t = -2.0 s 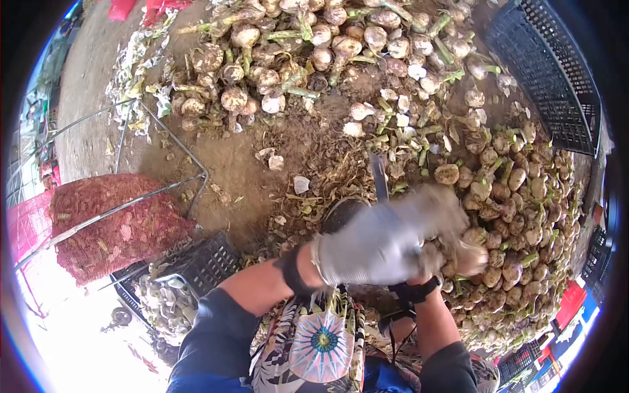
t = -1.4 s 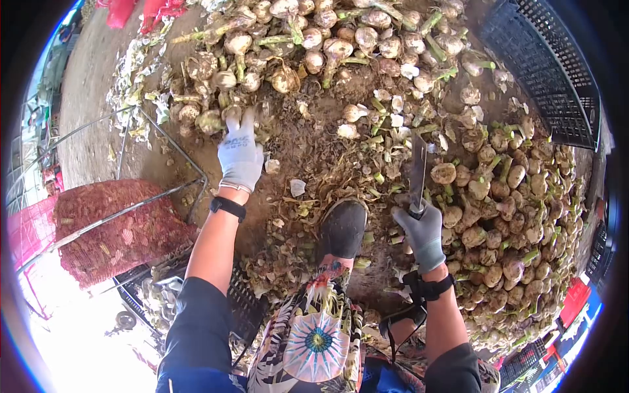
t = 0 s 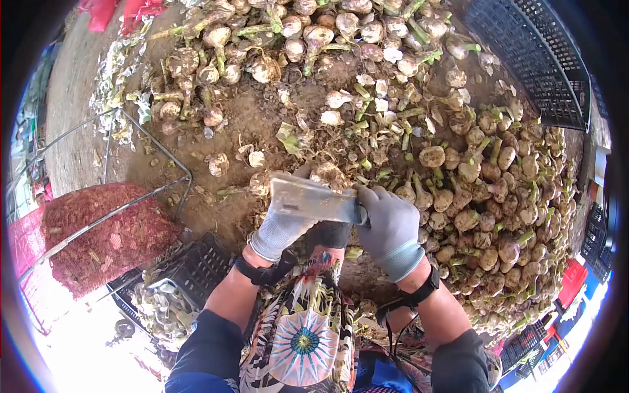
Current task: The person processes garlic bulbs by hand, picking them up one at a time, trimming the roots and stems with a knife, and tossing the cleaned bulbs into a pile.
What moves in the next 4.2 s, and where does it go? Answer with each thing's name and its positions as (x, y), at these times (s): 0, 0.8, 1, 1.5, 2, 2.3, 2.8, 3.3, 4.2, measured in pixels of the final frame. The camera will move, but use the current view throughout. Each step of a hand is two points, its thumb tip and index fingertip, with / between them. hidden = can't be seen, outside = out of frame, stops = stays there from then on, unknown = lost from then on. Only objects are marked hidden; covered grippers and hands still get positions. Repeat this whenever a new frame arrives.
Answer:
cleaver knife: (316, 201) (377, 172) (323, 179) (408, 165) (307, 204) (306, 209) (321, 175) (396, 169) (299, 200)
garlic bulb: (328, 177) (341, 206) hidden hidden hidden hidden hidden hidden hidden
garlic bulb: (260, 184) (260, 184) (260, 184) (250, 184) (310, 180) (313, 188) hidden hidden hidden
garlic bulb: (218, 164) (218, 164) (218, 164) (218, 164) (218, 164) (218, 164) (218, 164) (262, 173) (300, 181)
left hand: (324, 214)/(307, 165) (341, 227)/(343, 196) (321, 215)/(334, 208) (269, 195)/(252, 166) (309, 209)/(298, 175) (314, 220)/(303, 179) (314, 217)/(326, 207) (248, 175)/(243, 139) (304, 210)/(289, 170)
right hand: (364, 213)/(358, 188) (378, 200)/(382, 188) (363, 203)/(362, 186) (380, 201)/(381, 195) (347, 219)/(348, 203) (341, 218)/(343, 201) (347, 208)/(349, 190) (375, 207)/(375, 199) (337, 211)/(336, 202)

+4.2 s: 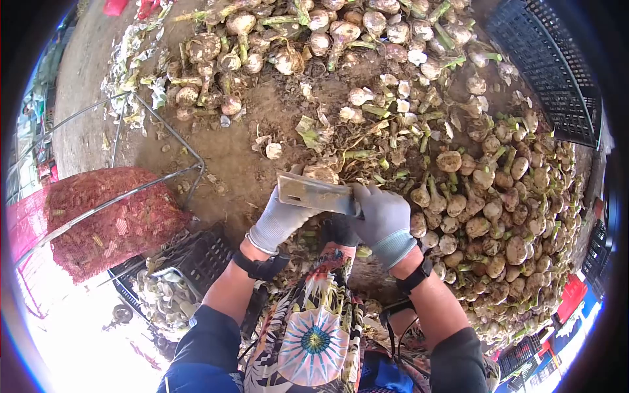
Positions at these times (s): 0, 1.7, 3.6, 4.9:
cleaver knife: (317, 195) (394, 177) (378, 165) (487, 168)
garlic bulb: (231, 104) (231, 104) (410, 222) hidden
left hand: (322, 206)/(308, 164) (336, 155)/(354, 118) (391, 235)/(410, 228) (441, 184)/(434, 170)
right hand: (356, 209)/(355, 199) (378, 214)/(381, 211) (385, 200)/(377, 194) (456, 188)/(458, 181)

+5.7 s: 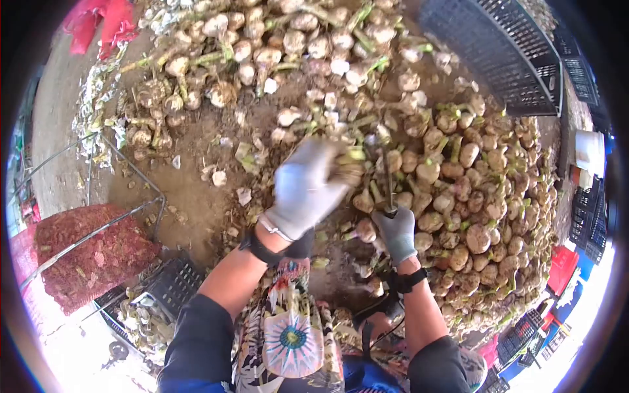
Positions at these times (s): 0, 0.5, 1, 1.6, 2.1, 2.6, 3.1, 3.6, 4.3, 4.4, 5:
cleaver knife: (386, 177) (405, 163) (430, 119) (549, 123) (457, 155) (424, 136) (401, 176) (398, 165) (286, 220) (287, 223) (349, 177)
garlic bulb: hidden (289, 133) (351, 149) hidden hidden hidden hidden hidden hidden hidden hidden
garlic bulb: hidden hidden hidden hidden hidden hidden (170, 166) (320, 201) (299, 191) (298, 193) (284, 202)
left hand: (351, 175)/(343, 152) (290, 134)/(289, 126) (333, 134)/(338, 127) (335, 165)/(336, 134) (170, 184)/(152, 179) (151, 138)/(152, 135) (201, 193)/(187, 172) (312, 231)/(297, 189) (295, 237)/(278, 186) (294, 239)/(278, 188) (273, 205)/(279, 186)
right hand: (374, 210)/(377, 208) (372, 193)/(371, 186) (382, 156)/(380, 151) (506, 122)/(499, 109) (415, 182)/(412, 169) (384, 175)/(382, 165) (355, 213)/(357, 201) (344, 195)/(341, 181) (330, 230)/(324, 211) (333, 227)/(328, 209) (307, 218)/(304, 201)

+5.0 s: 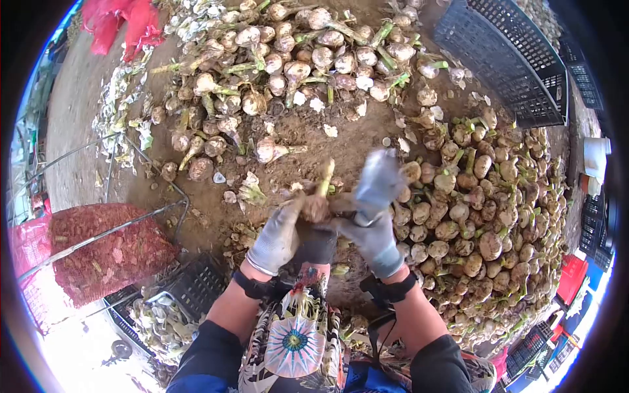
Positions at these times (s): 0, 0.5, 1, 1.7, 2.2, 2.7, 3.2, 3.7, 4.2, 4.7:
cleaver knife: (376, 185) (364, 194) (378, 165) (320, 217) (317, 225) (380, 178) (360, 181) (364, 181) (357, 157) (337, 182)
garlic bulb: (314, 207) (456, 264) hidden hidden hidden hidden hidden hidden hidden hidden
garlic bulb: (266, 149) (266, 149) (310, 186) (326, 196) (325, 199) (332, 222) (393, 214) hidden hidden hidden
garlic bulb: (200, 169) (200, 169) (200, 169) (200, 169) (200, 169) (200, 169) (200, 169) (207, 167) (303, 199) (300, 209)
left hand: (304, 209)/(310, 192) (412, 278)/(437, 261) (318, 186)/(310, 170) (329, 229)/(321, 187) (325, 233)/(312, 181) (343, 250)/(335, 210) (365, 263)/(386, 247) (212, 178)/(198, 158) (312, 220)/(300, 184) (302, 235)/(314, 223)
right hand: (337, 221)/(334, 206) (365, 224)/(361, 222) (336, 200)/(338, 181) (356, 230)/(352, 215) (353, 231)/(351, 217) (377, 214)/(382, 209) (367, 230)/(363, 216) (347, 217)/(347, 211) (328, 199)/(326, 189) (304, 224)/(308, 198)

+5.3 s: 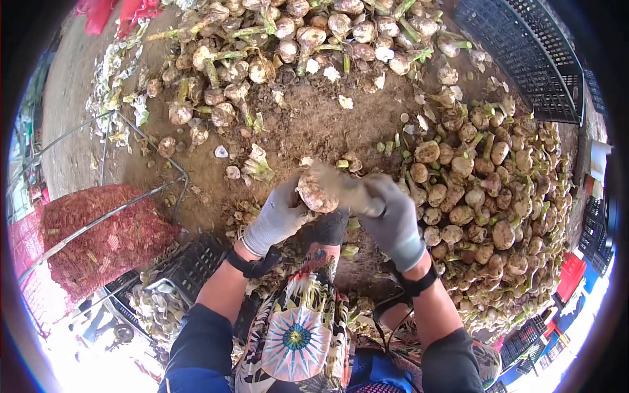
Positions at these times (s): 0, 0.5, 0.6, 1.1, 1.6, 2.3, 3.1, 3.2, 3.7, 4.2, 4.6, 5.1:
cleaver knife: (344, 189) (308, 220) (310, 216) (400, 154) (366, 161) (373, 142) (297, 215) (303, 209) (386, 153) (339, 168) (379, 151) (343, 163)
garlic bulb: (317, 190) (313, 187) (313, 187) (338, 202) (387, 229) hidden hidden hidden hidden hidden hidden hidden
garlic bulb: (167, 146) (167, 146) (167, 146) (167, 146) (167, 146) (224, 160) (297, 187) (299, 185) (324, 203) (300, 212) (297, 198) (360, 218)
left hand: (323, 210)/(320, 174) (318, 212)/(311, 173) (314, 220)/(307, 179) (314, 192)/(320, 171) (342, 215)/(345, 176) (245, 167)/(224, 158) (289, 214)/(291, 173) (295, 222)/(295, 184) (311, 207)/(325, 183) (299, 218)/(311, 195) (286, 181)/(278, 167) (349, 231)/(356, 197)
right hand: (355, 208)/(359, 181) (340, 232)/(347, 203) (340, 227)/(347, 200) (362, 193)/(353, 177) (355, 215)/(360, 205) (339, 187)/(338, 175) (341, 219)/(335, 199) (335, 217)/(332, 196) (346, 192)/(338, 190) (357, 203)/(358, 190) (326, 199)/(322, 187) (342, 212)/(341, 210)

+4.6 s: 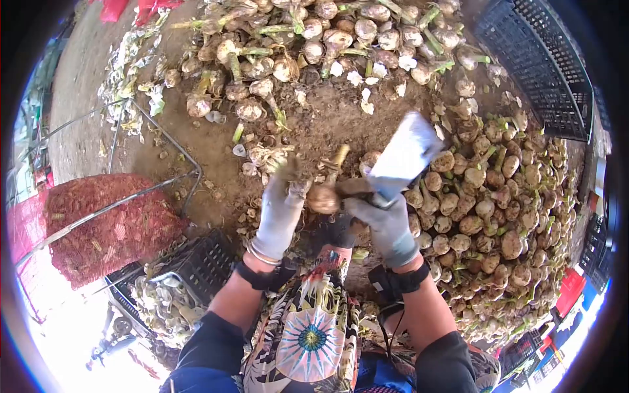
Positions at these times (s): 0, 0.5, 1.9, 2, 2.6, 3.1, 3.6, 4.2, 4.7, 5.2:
cleaver knife: (403, 157) (361, 167) (320, 214) (324, 211) (364, 165) (349, 161) (390, 126) (317, 192) (345, 166) (319, 167)
garlic bulb: (322, 198) (398, 221) hidden hidden hidden hidden hidden hidden hidden hidden
garlic bulb: (259, 153) (259, 153) (329, 183) (329, 187) (322, 194) (443, 251) hidden hidden hidden hidden
garlic bulb: (249, 109) (249, 109) (249, 109) (249, 109) (249, 109) (249, 109) (294, 138) (325, 169) (316, 213) hidden
left hand: (309, 181)/(302, 166) (375, 234)/(385, 201) (331, 212)/(327, 178) (327, 216)/(321, 183) (322, 208)/(333, 181) (380, 216)/(385, 176) (299, 157)/(292, 128) (324, 204)/(307, 157) (322, 232)/(322, 187) (311, 205)/(331, 194)
right hand: (349, 201)/(345, 189) (357, 215)/(356, 213) (359, 219)/(359, 196) (364, 212)/(361, 197) (364, 200)/(364, 186) (354, 212)/(357, 205) (349, 167)/(348, 159) (363, 206)/(357, 187) (362, 202)/(361, 188) (353, 191)/(355, 179)

